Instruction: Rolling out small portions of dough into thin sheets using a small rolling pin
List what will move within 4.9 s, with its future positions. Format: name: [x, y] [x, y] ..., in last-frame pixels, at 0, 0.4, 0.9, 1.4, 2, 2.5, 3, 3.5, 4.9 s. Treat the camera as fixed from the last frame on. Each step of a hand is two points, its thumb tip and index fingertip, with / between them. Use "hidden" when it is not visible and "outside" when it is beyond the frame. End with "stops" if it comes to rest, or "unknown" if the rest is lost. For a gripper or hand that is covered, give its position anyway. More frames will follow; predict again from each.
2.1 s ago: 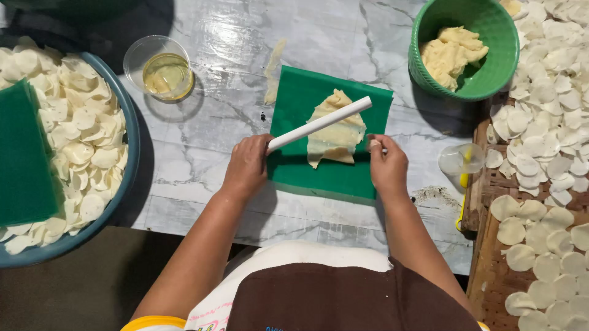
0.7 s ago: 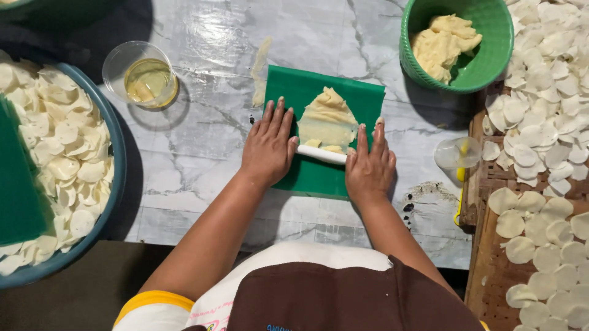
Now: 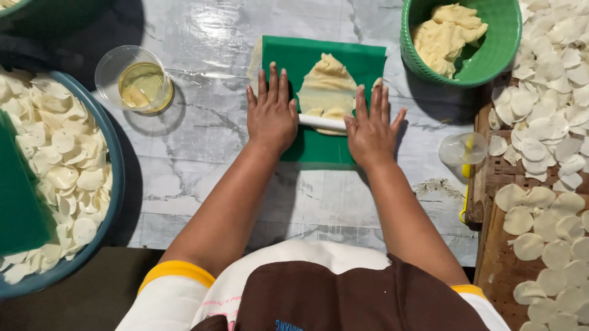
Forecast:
white rolling pin: [323, 123] [325, 144] [326, 128] [323, 136] [321, 162] [316, 136] [311, 100] [309, 94] [323, 76]
flattened dough sheet: [327, 95] [325, 107] [327, 109] [324, 112] [325, 116] [323, 120] [319, 123] [319, 121] [323, 119]
green plastic mat: [320, 103] [318, 118] stops
left hand: [296, 102]/[284, 72] [296, 122]/[284, 93] [300, 103]/[292, 71] [292, 122]/[282, 83] [299, 165]/[286, 133] [297, 135]/[278, 103] [302, 142]/[282, 111] [300, 143]/[280, 111] [306, 60]/[287, 40]
right hand: [346, 118]/[361, 88] [353, 156]/[352, 136] [348, 131]/[361, 104] [349, 129]/[361, 107] [345, 166]/[355, 139] [345, 158]/[346, 126] [310, 68]/[331, 36] [312, 42]/[336, 8] [353, 96]/[344, 73]

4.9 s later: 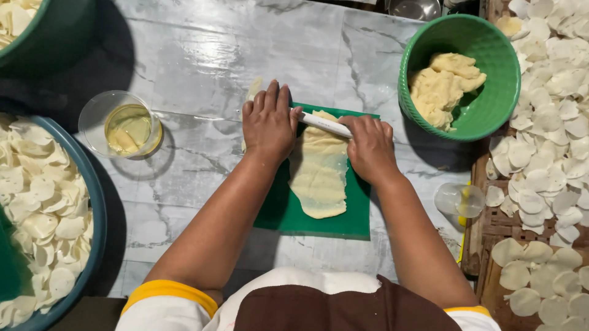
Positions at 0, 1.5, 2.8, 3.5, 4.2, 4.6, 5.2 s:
white rolling pin: [320, 123] [311, 138] [309, 162] [311, 183] [310, 202] [301, 233] [313, 182]
green plastic mat: [317, 169] [317, 169] [313, 172] [314, 177] [308, 178] stops
left hand: [303, 109]/[285, 86] [297, 128]/[282, 102] [284, 144]/[275, 112] [279, 137]/[260, 104] [283, 170]/[265, 137] [270, 236]/[272, 208] [269, 181]/[277, 166]
right hand: [351, 143]/[342, 120] [331, 153]/[338, 122] [329, 157]/[350, 128] [345, 154]/[363, 129] [339, 172]/[350, 147] [331, 238]/[341, 215] [321, 205]/[334, 176]

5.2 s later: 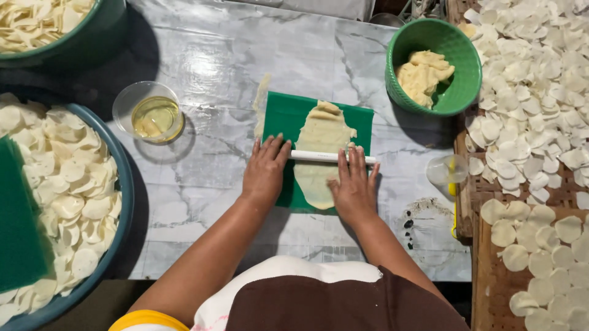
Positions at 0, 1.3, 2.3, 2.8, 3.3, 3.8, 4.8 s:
white rolling pin: [322, 157] [319, 108] [317, 107] [318, 108] [316, 107] [317, 104] [315, 102]
left hand: [283, 158]/[290, 144] [304, 79]/[297, 53] [301, 77]/[294, 48] [301, 77]/[294, 49] [304, 71]/[290, 48] [292, 99]/[297, 85] [285, 93]/[289, 89]
right hand: [330, 180]/[340, 151] [333, 93]/[352, 71] [330, 105]/[323, 99] [331, 103]/[331, 103] [338, 96]/[338, 90] [294, 137]/[304, 128] [337, 117]/[332, 100]

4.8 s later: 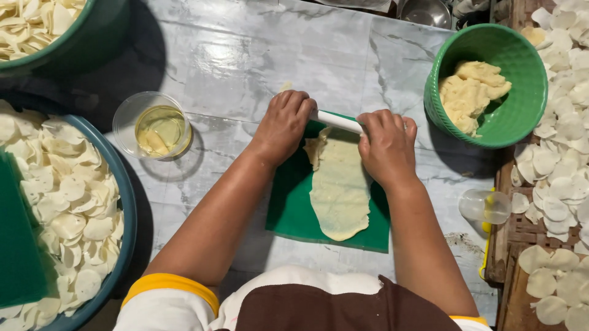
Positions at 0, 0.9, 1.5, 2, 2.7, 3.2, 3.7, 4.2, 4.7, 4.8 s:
white rolling pin: [341, 122] [324, 145] [319, 166] [314, 181] [321, 148] [319, 155] [317, 157] [319, 134] [311, 168] [310, 169]
left hand: [306, 111]/[311, 107] [305, 117]/[295, 90] [297, 143]/[291, 114] [295, 189]/[292, 160] [303, 127]/[298, 99] [297, 152]/[290, 120] [296, 158]/[290, 130] [303, 105]/[290, 72] [280, 170]/[286, 152] [285, 172]/[287, 153]
right hand: [364, 140]/[360, 120] [343, 140]/[362, 113] [336, 170]/[346, 144] [345, 199]/[340, 176] [334, 164]/[341, 133] [333, 181]/[345, 152] [332, 178]/[344, 146] [331, 128]/[354, 97] [342, 185]/[335, 167] [332, 184]/[338, 158]

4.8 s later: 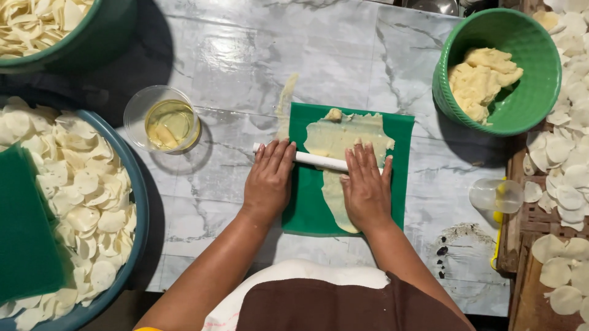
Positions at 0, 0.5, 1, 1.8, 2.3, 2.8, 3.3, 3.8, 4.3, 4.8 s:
white rolling pin: [318, 160] [331, 128] [327, 135] [326, 138] [332, 143] [332, 132] [332, 124] [334, 116] [334, 143] [320, 192]
left hand: [293, 164]/[295, 144] [312, 89]/[300, 62] [310, 120]/[299, 90] [309, 127]/[298, 96] [308, 129]/[295, 99] [307, 132]/[298, 103] [308, 121]/[297, 92] [308, 93]/[293, 61] [311, 98]/[296, 68] [293, 167]/[284, 139]
right hand: [341, 175]/[346, 149] [346, 90]/[366, 61] [341, 127]/[343, 103] [342, 145]/[340, 131] [355, 159]/[359, 145] [355, 140]/[356, 115] [348, 137]/[361, 108] [340, 109]/[373, 75] [357, 111]/[377, 87] [352, 172]/[366, 148]

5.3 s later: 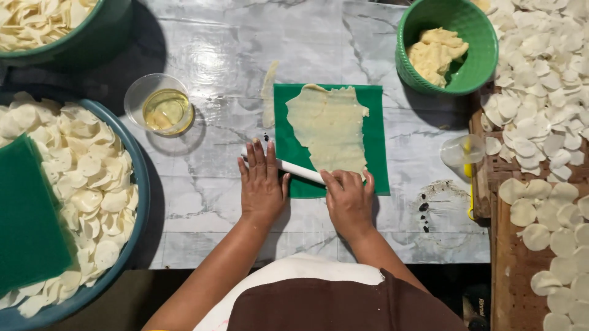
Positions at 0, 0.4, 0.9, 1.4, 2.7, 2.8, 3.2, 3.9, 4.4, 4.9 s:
white rolling pin: [304, 173] [405, 134] [442, 128] stops
small green bowl: [447, 46] [447, 46] [448, 44] [446, 49] [449, 50] [449, 51] [433, 64] [432, 67] [445, 60] [447, 58]
lump of yellow dough: [435, 55] [435, 55] [435, 55] [435, 58] [431, 63] [431, 64] [417, 78] [416, 78] [443, 70] [460, 46]
left hand: [291, 173]/[271, 142] [285, 170]/[270, 137] [330, 195]/[302, 146] [300, 195]/[310, 152] [291, 194]/[305, 150] [291, 193]/[306, 150] [292, 195]/[305, 150] [292, 189]/[305, 150] [290, 186]/[306, 151] [290, 185]/[307, 149]
right hand: [330, 189]/[321, 174] [389, 178]/[398, 165] [433, 78]/[450, 77] [442, 71]/[449, 75] [441, 57]/[456, 54] [433, 61]/[457, 53] [422, 76]/[437, 60] [423, 97]/[426, 79] [472, 54]/[478, 41] [509, 22]/[519, 10]

